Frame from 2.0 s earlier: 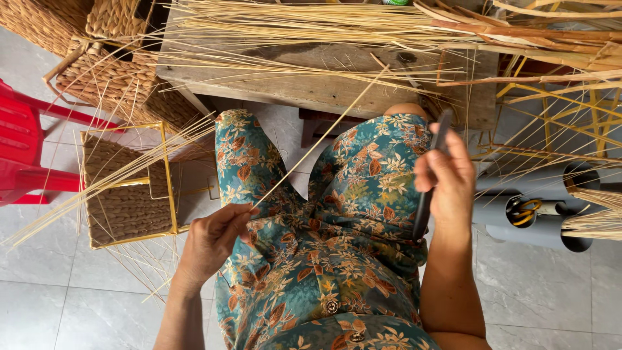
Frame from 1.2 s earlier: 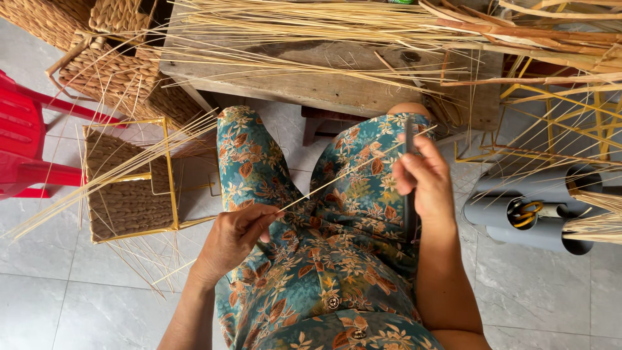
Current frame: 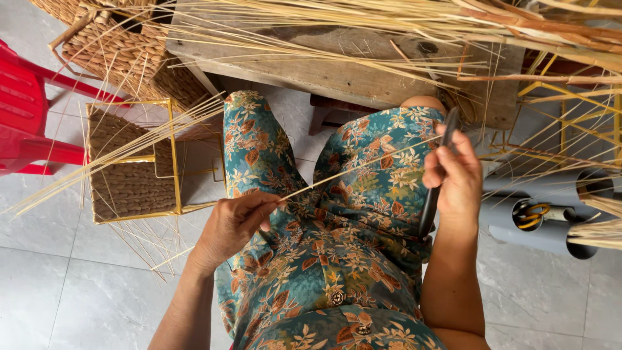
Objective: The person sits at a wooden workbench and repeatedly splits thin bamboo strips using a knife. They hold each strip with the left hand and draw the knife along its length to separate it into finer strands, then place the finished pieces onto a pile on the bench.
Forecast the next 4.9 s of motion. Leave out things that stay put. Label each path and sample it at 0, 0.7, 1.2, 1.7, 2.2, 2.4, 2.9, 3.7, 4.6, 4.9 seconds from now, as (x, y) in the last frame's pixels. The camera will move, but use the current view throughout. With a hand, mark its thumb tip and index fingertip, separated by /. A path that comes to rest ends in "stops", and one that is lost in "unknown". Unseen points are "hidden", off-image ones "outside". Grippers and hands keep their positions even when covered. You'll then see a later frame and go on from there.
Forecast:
black-handled knife: (437, 173) (365, 185) (453, 174) (393, 184) (439, 173) (416, 183) (355, 196) (352, 189) (349, 191) (389, 176)
thin bamboo strip: (295, 193) (318, 178) (271, 186) (296, 184) (206, 150) (108, 151) (302, 159) (322, 179) (299, 181) (227, 175)
left hand: (273, 206)/(281, 200) (287, 199)/(292, 193) (255, 200)/(259, 193) (275, 199)/(280, 194) (202, 165)/(206, 162) (78, 139)/(75, 137) (295, 159)/(296, 157) (313, 190)/(318, 183) (289, 193)/(295, 184) (213, 186)/(221, 176)
right hand: (443, 148)/(443, 129) (356, 180)/(350, 156) (456, 144)/(459, 121) (386, 164)/(379, 142) (445, 147)/(462, 113) (417, 160)/(429, 120) (349, 187)/(343, 150) (346, 186)/(340, 159) (349, 188)/(343, 152) (384, 150)/(380, 126)

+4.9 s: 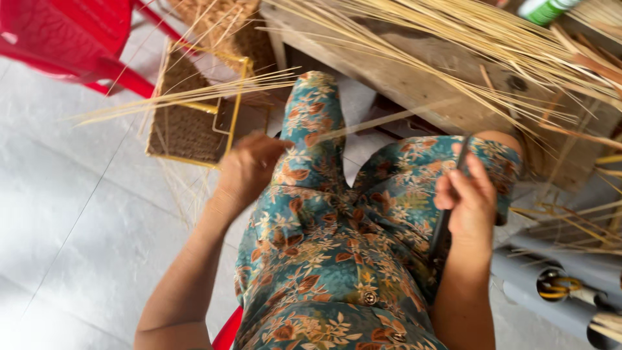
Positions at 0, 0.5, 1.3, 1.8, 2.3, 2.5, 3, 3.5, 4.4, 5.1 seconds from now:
black-handled knife: (448, 199) (448, 190) (434, 157) (433, 154) (436, 151) (437, 150) (430, 160) (434, 176) (444, 194) (557, 216)
thin bamboo strip: (296, 145) (188, 98) hidden hidden hidden hidden hidden hidden hidden hidden
thin bamboo strip: hidden hidden hidden hidden hidden (435, 7) outside (401, 94) (412, 157) (362, 153)
left hand: (281, 150)/(291, 144) (193, 92)/(199, 87) (322, 50)/(325, 38) (406, 40)/(409, 33) (422, 10)/(417, 17) outside/(428, 8) outside (360, 116)/(362, 110) (362, 171)/(365, 167) (318, 170)/(323, 165)
right hand: (453, 172)/(456, 147) (453, 164)/(451, 144) (428, 129)/(418, 119) (429, 126)/(419, 117) (431, 121)/(420, 113) (433, 119)/(422, 111) (432, 123)/(423, 116) (432, 152)/(427, 126) (442, 168)/(443, 148) (581, 183)/(597, 165)

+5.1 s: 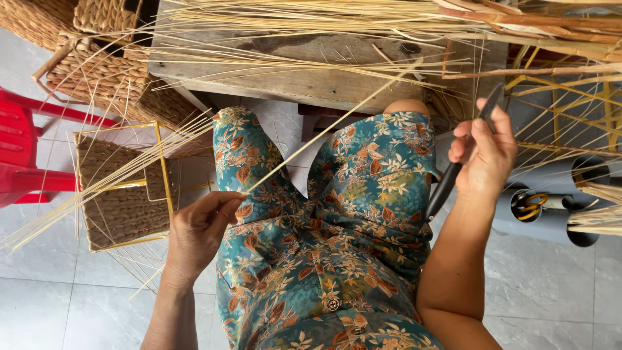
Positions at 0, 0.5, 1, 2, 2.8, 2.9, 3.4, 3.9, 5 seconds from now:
black-handled knife: (465, 153) (342, 183) (379, 175) (406, 166) (447, 156) (446, 158) (343, 184) (375, 168) (404, 172)
thin bamboo strip: (275, 170) (309, 166) (297, 179) (293, 184) (275, 186) (262, 185) (279, 185) (304, 185) (291, 199)
left hand: (240, 203)/(244, 197) (266, 198)/(269, 194) (260, 206)/(263, 200) (248, 212)/(250, 201) (240, 213)/(242, 203) (239, 209)/(242, 200) (264, 203)/(272, 200) (268, 221)/(276, 218) (259, 218)/(266, 216)
right hand: (468, 117)/(474, 97) (329, 172)/(321, 152) (371, 151)/(364, 137) (403, 140)/(401, 122) (454, 126)/(454, 107) (451, 128)/(450, 109) (341, 178)/(334, 143) (364, 150)/(359, 134) (403, 145)/(398, 129)

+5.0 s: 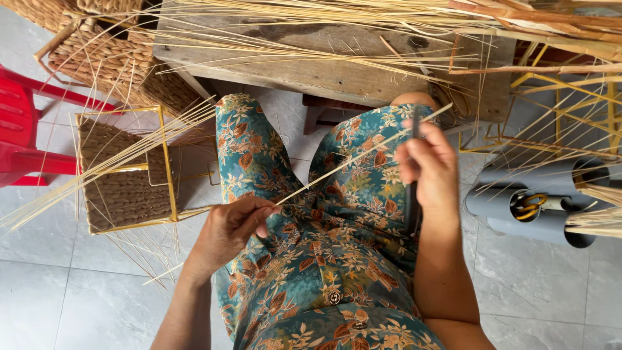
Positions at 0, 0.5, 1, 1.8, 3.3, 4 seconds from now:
black-handled knife: (412, 170) (400, 188) (349, 204) (351, 190) (327, 193) (431, 165)
thin bamboo strip: (298, 192) (298, 183) (297, 173) (341, 154) (306, 179) (294, 193)
left hand: (266, 209)/(273, 208) (53, 201)/(60, 190) (287, 173)/(290, 167) (293, 173)/(294, 161) (296, 189)/(302, 186) (274, 206)/(279, 202)
right hand: (413, 142)/(409, 126) (399, 164)/(390, 138) (339, 190)/(331, 155) (345, 181)/(335, 155) (327, 191)/(319, 161) (432, 138)/(435, 118)

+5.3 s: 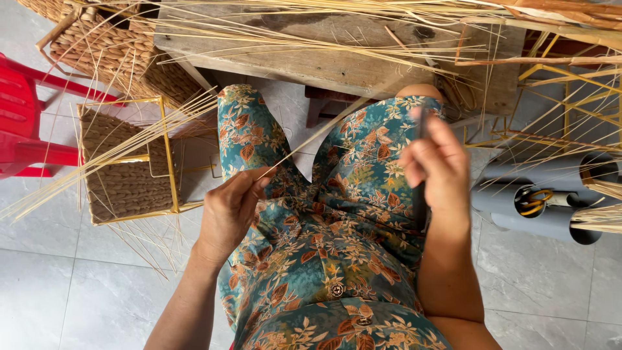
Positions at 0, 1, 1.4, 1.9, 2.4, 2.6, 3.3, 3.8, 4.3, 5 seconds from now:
black-handled knife: (421, 167) (451, 155) (342, 181) (405, 163) (429, 160) (427, 161) (421, 154) (409, 163) (407, 164) (400, 162)
thin bamboo strip: (277, 165) (291, 174) (295, 167) (271, 185) (105, 170) (110, 159) hidden hidden hidden hidden
left hand: (267, 181)/(271, 169) (267, 199)/(275, 193) (288, 180)/(292, 169) (258, 197)/(268, 188) (131, 164)/(139, 149) (123, 155)/(132, 143) (170, 108)/(182, 93) (307, 56)/(321, 46) (311, 74)/(328, 48) (296, 21)/(292, 19)
right hand: (417, 143)/(416, 114) (455, 122)/(458, 103) (338, 174)/(331, 142) (402, 134)/(399, 116) (431, 128)/(431, 118) (428, 131)/(428, 119) (419, 128)/(419, 115) (406, 135)/(403, 118) (404, 135)/(400, 118) (399, 136)/(392, 123)

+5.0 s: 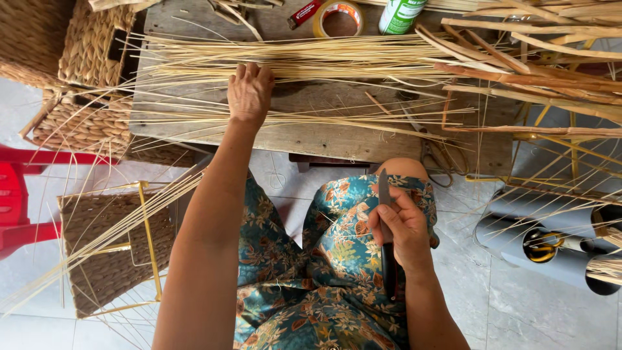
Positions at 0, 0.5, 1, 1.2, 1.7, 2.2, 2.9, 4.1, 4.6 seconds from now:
black-handled knife: (386, 233) (385, 230) (385, 226) (385, 224) (388, 225) (389, 225) (352, 273) (455, 260) (505, 251)
thin bamboo strip: hidden hidden hidden hidden (326, 52) (260, 39) (291, 273) (324, 250) (320, 250)
left hand: (272, 80)/(268, 78) (267, 61)/(268, 60) (332, 85)/(332, 83) (339, 82)/(336, 77) (326, 66)/(327, 62) (260, 43)/(260, 47) (287, 284)/(292, 274) (201, 295)/(207, 281) (140, 303)/(148, 290)
right hand: (382, 207)/(374, 190) (380, 204)/(372, 187) (380, 201)/(371, 184) (379, 199)/(370, 183) (382, 197)/(372, 181) (386, 196)/(385, 174) (340, 251)/(331, 235) (470, 228)/(474, 198) (528, 223)/(536, 209)

